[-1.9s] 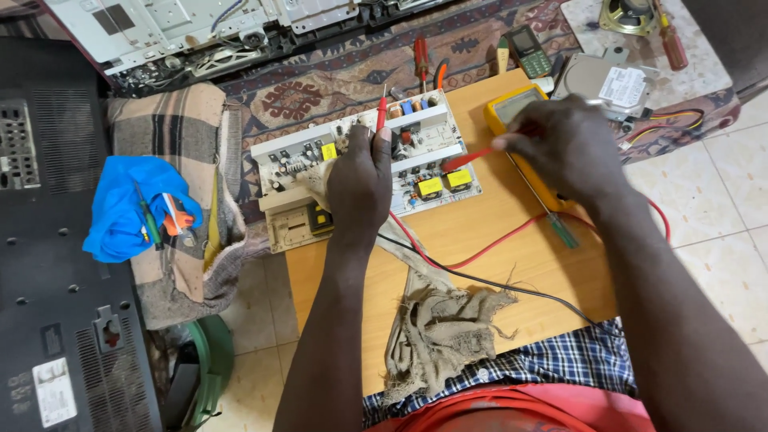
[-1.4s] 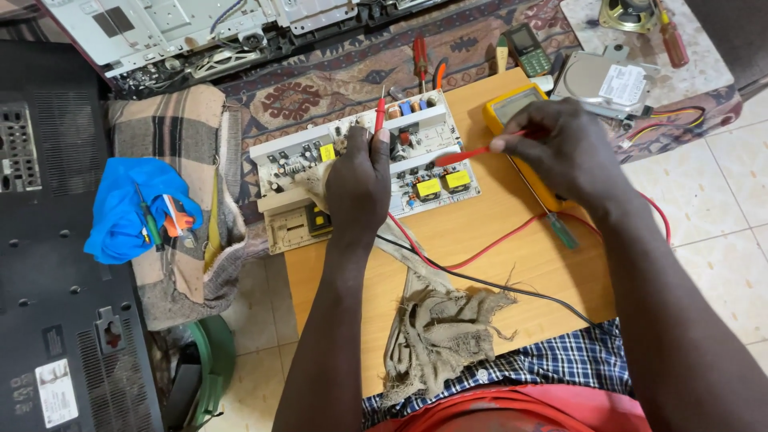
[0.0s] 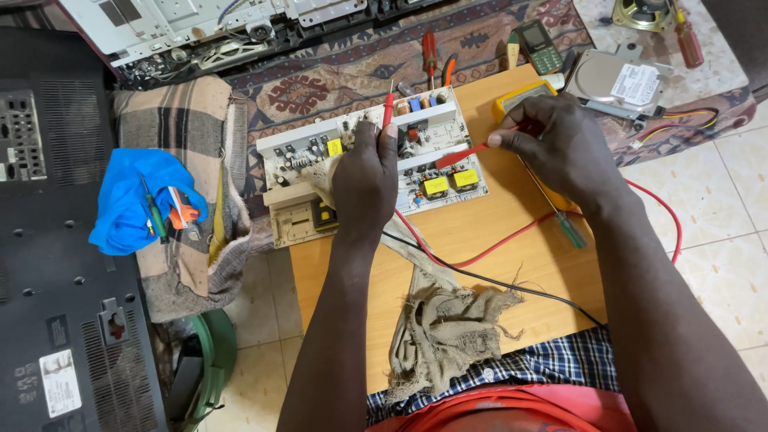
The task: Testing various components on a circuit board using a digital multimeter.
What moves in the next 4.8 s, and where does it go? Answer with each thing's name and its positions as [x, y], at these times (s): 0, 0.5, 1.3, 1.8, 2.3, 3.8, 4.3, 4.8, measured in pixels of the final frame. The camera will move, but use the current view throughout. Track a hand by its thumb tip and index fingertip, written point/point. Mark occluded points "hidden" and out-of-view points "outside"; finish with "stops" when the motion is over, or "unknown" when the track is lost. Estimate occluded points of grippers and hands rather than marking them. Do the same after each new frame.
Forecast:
red brush: [478, 150] [445, 162] [460, 200] [476, 206] [448, 229] hidden hidden hidden
frayed beige rag: [448, 331] [448, 331] [448, 331] [448, 331] [448, 331] [454, 263] stops
right hand: [489, 141]/[505, 136] [460, 152]/[472, 145] [489, 193]/[487, 194] [520, 199]/[505, 193] [448, 237]/[441, 230] [398, 170]/[420, 145] [410, 180]/[412, 149] [415, 177]/[416, 157]

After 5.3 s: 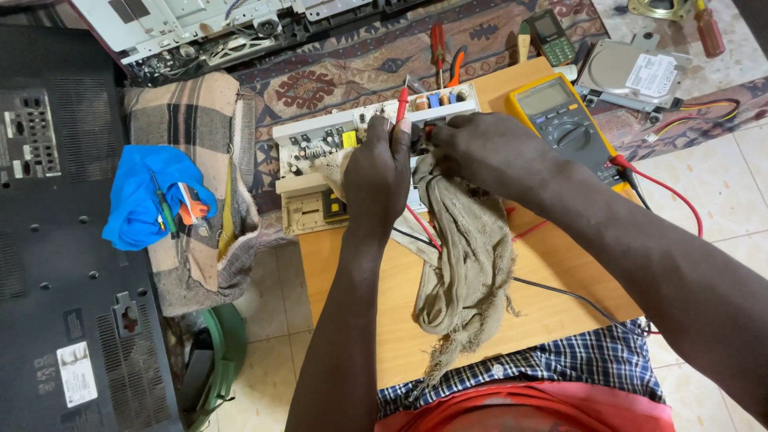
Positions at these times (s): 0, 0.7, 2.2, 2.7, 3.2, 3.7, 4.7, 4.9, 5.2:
frayed beige rag: [466, 259] [469, 249] [482, 260] stops
right hand: [444, 168]/[444, 148] [476, 153]/[476, 137] [460, 168]/[448, 153] [458, 174]/[441, 149] [452, 174]/[445, 154] [483, 171]/[463, 142] [471, 166]/[454, 149] [475, 167]/[459, 147] [476, 171]/[463, 152]

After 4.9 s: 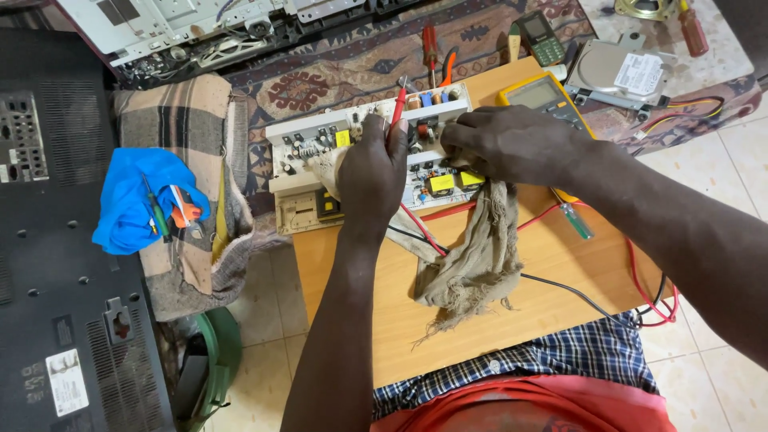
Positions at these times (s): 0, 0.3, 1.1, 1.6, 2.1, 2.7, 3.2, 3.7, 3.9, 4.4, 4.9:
frayed beige rag: [479, 257] [479, 256] [479, 254] [481, 250] [480, 254] [479, 255] [478, 253] [480, 246] [482, 239] [479, 255] [479, 254]
right hand: [468, 163]/[451, 144] [469, 167]/[455, 149] [476, 162]/[453, 133] [481, 149]/[479, 126] [460, 163]/[435, 147] [456, 168]/[429, 146] [455, 171]/[427, 150] [460, 140]/[456, 128] [474, 107]/[480, 118] [442, 168]/[418, 142] [424, 167]/[417, 149]

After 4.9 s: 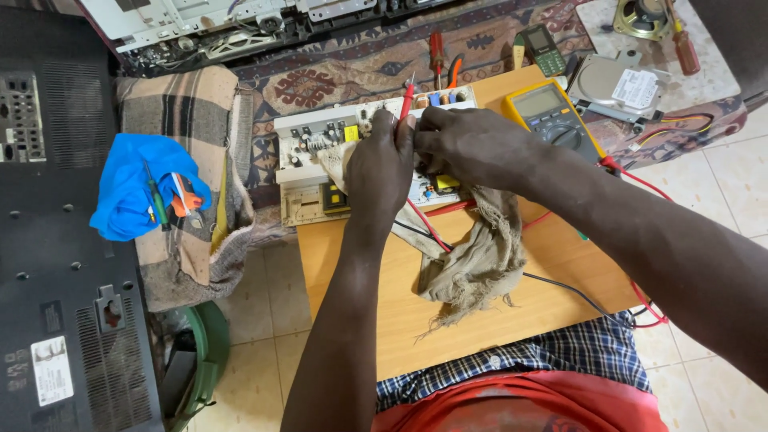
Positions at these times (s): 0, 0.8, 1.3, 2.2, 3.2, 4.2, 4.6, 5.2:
frayed beige rag: [482, 253] [482, 254] [484, 256] [479, 242] [483, 239] [489, 228] [481, 237] [482, 239]
right hand: [432, 166]/[425, 148] [430, 169]/[418, 150] [430, 174]/[423, 149] [444, 151]/[453, 137] [481, 150]/[488, 129] [533, 122]/[520, 119] [485, 156]/[479, 129] [477, 161]/[463, 135]

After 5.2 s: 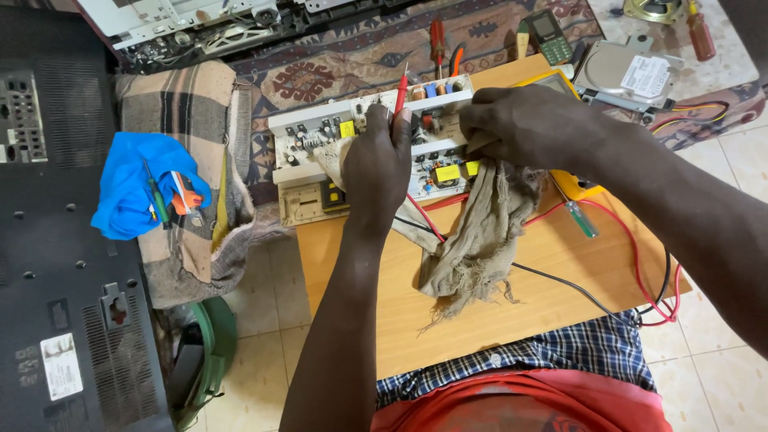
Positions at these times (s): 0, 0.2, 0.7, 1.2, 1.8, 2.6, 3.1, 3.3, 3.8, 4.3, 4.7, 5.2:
right hand: [478, 156]/[462, 129] [476, 156]/[457, 133] [474, 164]/[466, 138] [486, 154]/[467, 130] [460, 164]/[454, 133] [460, 148]/[437, 125] [441, 161]/[420, 135] [436, 162]/[421, 140] [438, 158]/[419, 135] [426, 163]/[418, 137] [433, 167]/[417, 141] [489, 102]/[490, 118]

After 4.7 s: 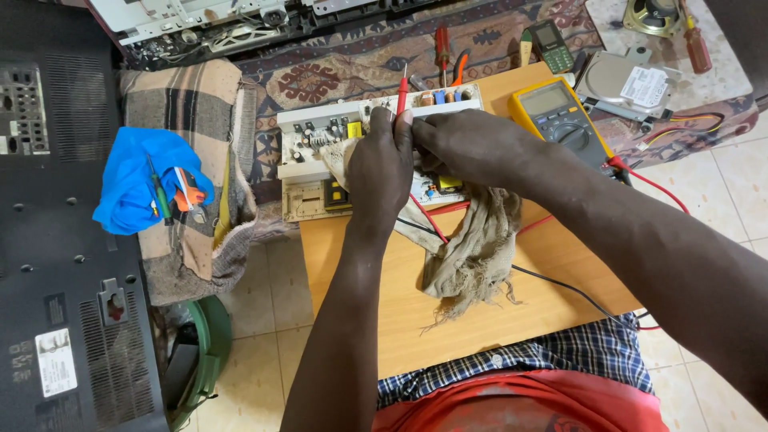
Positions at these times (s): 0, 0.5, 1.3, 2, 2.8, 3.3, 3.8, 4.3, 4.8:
frayed beige rag: [479, 251] [491, 229] [477, 251] [475, 259] stops
right hand: [438, 169]/[423, 144] [497, 106]/[497, 122] [462, 185]/[461, 162] [458, 188]/[459, 173] [450, 188]/[447, 166] [444, 188]/[436, 177] [438, 188]/[436, 175] [437, 192]/[436, 171] [454, 193]/[452, 166]

